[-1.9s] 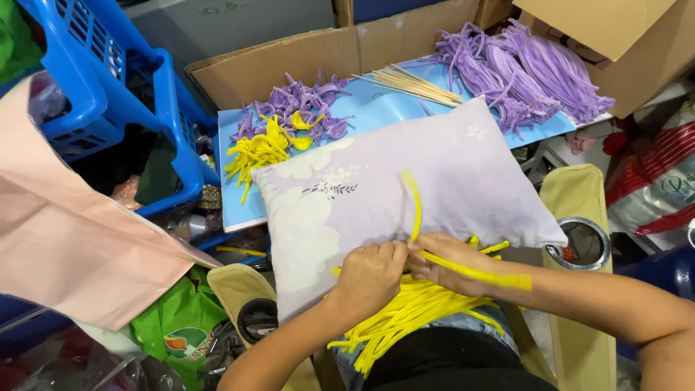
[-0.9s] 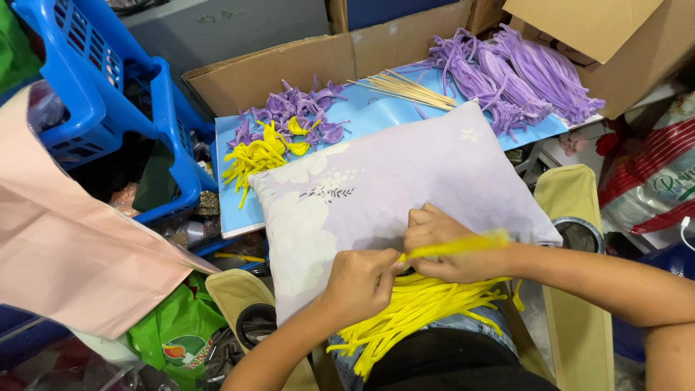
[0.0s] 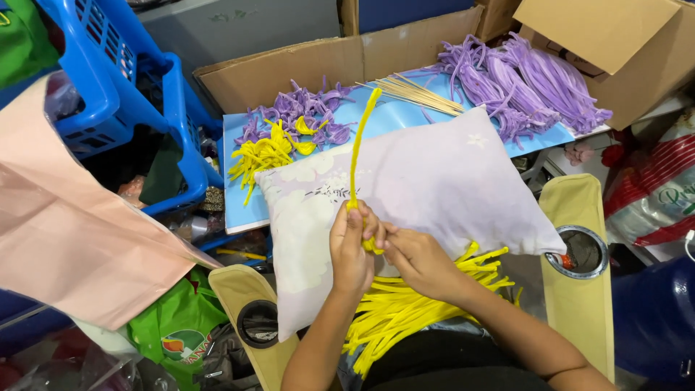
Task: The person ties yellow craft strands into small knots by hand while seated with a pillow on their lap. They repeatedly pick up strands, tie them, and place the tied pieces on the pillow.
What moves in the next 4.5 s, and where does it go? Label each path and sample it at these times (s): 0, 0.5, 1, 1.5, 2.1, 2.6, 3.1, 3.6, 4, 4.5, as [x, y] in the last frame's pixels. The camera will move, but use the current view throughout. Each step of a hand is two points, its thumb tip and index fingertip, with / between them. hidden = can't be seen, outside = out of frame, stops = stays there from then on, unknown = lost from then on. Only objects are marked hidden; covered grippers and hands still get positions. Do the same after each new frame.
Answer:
yellow pipe-cleaner petal: [367, 239] [382, 233] [366, 264] [350, 292] [394, 304] [396, 301] [396, 299] [378, 303] [357, 295] [346, 287]
left hand: [350, 205]/[368, 214] [378, 220]/[391, 222] [354, 246]/[374, 257] [325, 275]/[344, 283] [386, 319]/[391, 288] [387, 303]/[414, 286] [402, 309]/[433, 282] [406, 304]/[414, 261] [366, 290]/[346, 248] [352, 283]/[322, 241]
right hand: [385, 242]/[394, 264] [381, 252]/[384, 269] [379, 268]/[372, 288] [360, 303]/[375, 316] [420, 310]/[442, 311] [412, 318]/[399, 308] [408, 316]/[395, 316] [395, 313]/[402, 325] [381, 292]/[390, 291] [379, 276]/[386, 279]

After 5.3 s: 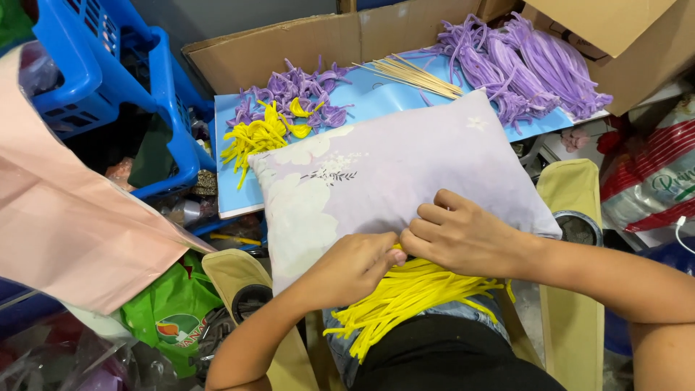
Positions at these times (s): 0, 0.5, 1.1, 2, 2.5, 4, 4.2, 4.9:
yellow pipe-cleaner petal: [397, 250] [391, 238] [404, 242] [409, 241] [402, 259] [394, 282] [399, 286] [404, 314]
left hand: [402, 252]/[390, 265] [382, 241]/[378, 265] [383, 250]/[394, 251] [384, 245]/[398, 244] [390, 275]/[396, 256] [404, 281]/[392, 305] [400, 286]/[388, 307] [405, 310]/[406, 331]
right hand: [411, 242]/[420, 239] [438, 207]/[413, 202] [409, 212]/[407, 224] [407, 229]/[418, 247] [407, 263]/[418, 282] [406, 287]/[403, 273] [403, 288]/[405, 288] [420, 317]/[418, 313]

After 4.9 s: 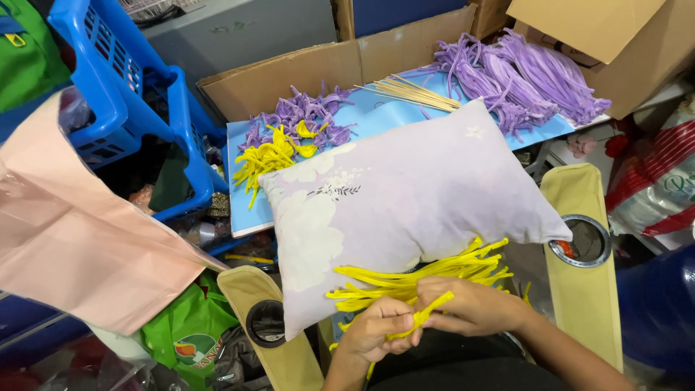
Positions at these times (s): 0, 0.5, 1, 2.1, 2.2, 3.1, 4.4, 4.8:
yellow pipe-cleaner petal: [410, 323] [412, 317] [380, 262] [401, 295] [401, 296] [400, 286] [374, 250] [403, 254]
left hand: [412, 319]/[415, 340] [421, 318]/[416, 334] [381, 256]/[386, 247] [403, 299]/[393, 313] [404, 300]/[392, 314] [412, 288]/[407, 310] [374, 250]/[389, 258] [398, 262]/[403, 268]
right hand: [425, 324]/[424, 321] [425, 321]/[439, 321] [420, 265]/[413, 258] [405, 300]/[410, 292] [406, 300]/[412, 296] [413, 288]/[412, 284] [421, 223]/[409, 218] [404, 248]/[405, 253]

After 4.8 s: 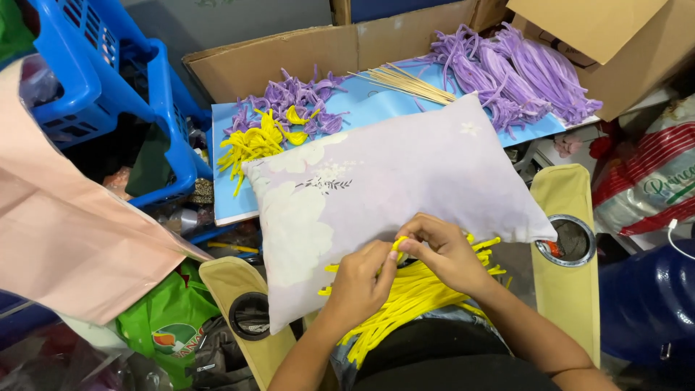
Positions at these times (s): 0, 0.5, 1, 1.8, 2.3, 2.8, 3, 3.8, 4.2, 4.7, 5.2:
yellow pipe-cleaner petal: [399, 247] [403, 257] [407, 257] [399, 260] [400, 263] [395, 269] [396, 265] [389, 241] [399, 244] [399, 250] [397, 257]
left hand: [394, 254]/[398, 261] [402, 258]/[386, 276] [405, 270]/[403, 290] [399, 272]/[396, 287] [394, 275]/[392, 282] [399, 285]/[404, 262] [390, 278]/[391, 278] [387, 253]/[388, 253] [391, 255]/[391, 259] [395, 257]/[395, 264] [396, 263]/[393, 271]
right hand: [401, 240]/[400, 245] [411, 242]/[411, 250] [401, 236]/[404, 247] [399, 268]/[384, 243] [401, 273]/[386, 246] [396, 282]/[385, 252] [398, 273]/[385, 250] [399, 247]/[401, 250] [406, 256]/[406, 251] [404, 260]/[405, 260] [405, 267]/[409, 266]

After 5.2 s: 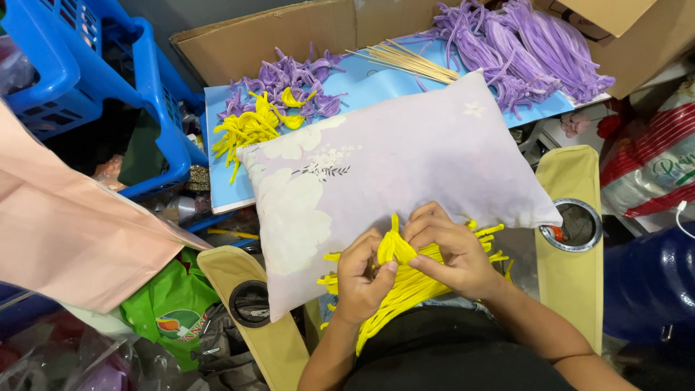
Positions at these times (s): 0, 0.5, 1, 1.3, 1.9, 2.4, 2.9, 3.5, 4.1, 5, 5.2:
yellow pipe-cleaner petal: [395, 249] [397, 247] [396, 253] [399, 253] [396, 266] [390, 275] [389, 269] [387, 242] [402, 239] [376, 258] [383, 270]
left hand: [395, 256]/[392, 263] [398, 255]/[386, 266] [398, 258]/[390, 268] [405, 259]/[388, 272] [393, 255]/[412, 245] [388, 273]/[422, 249] [372, 269]/[409, 233] [383, 251]/[389, 254] [397, 251]/[396, 258] [375, 255]/[387, 251] [393, 267]/[390, 273]
right hand: [404, 260]/[408, 259] [402, 258]/[406, 253] [408, 262]/[408, 258] [411, 259]/[410, 257] [408, 275]/[414, 271] [404, 276]/[400, 270] [411, 270]/[395, 264] [406, 250]/[393, 234] [401, 251]/[401, 251] [400, 268]/[395, 264] [400, 273]/[398, 257]

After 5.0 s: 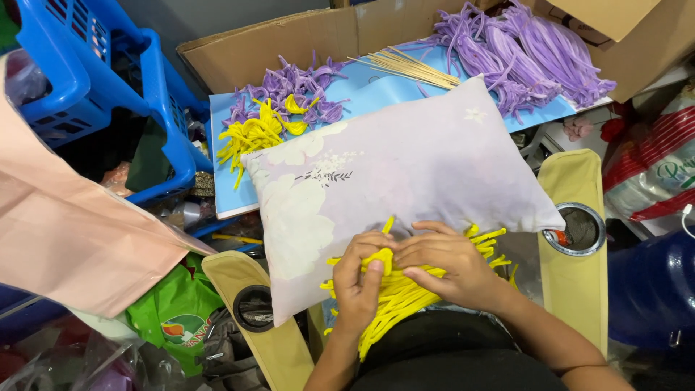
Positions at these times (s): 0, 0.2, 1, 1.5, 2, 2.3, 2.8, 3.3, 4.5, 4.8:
yellow pipe-cleaner petal: [379, 261] [386, 273] [385, 281] [394, 283] [389, 290] [392, 292] [394, 289] [412, 280] [395, 258] [374, 261]
left hand: [378, 258]/[390, 254] [396, 270]/[393, 276] [395, 280]/[383, 291] [390, 282]/[383, 286] [401, 292]/[381, 289] [406, 295]/[390, 289] [403, 291]/[390, 292] [406, 290]/[400, 287] [389, 280]/[388, 280] [364, 271]/[353, 286]
right hand: [402, 270]/[398, 267] [403, 276]/[401, 259] [403, 293]/[409, 286] [402, 284]/[398, 283] [400, 288]/[399, 290] [402, 293]/[401, 297] [406, 290]/[405, 291] [421, 251]/[416, 260] [406, 262]/[390, 240] [376, 259]/[379, 258]

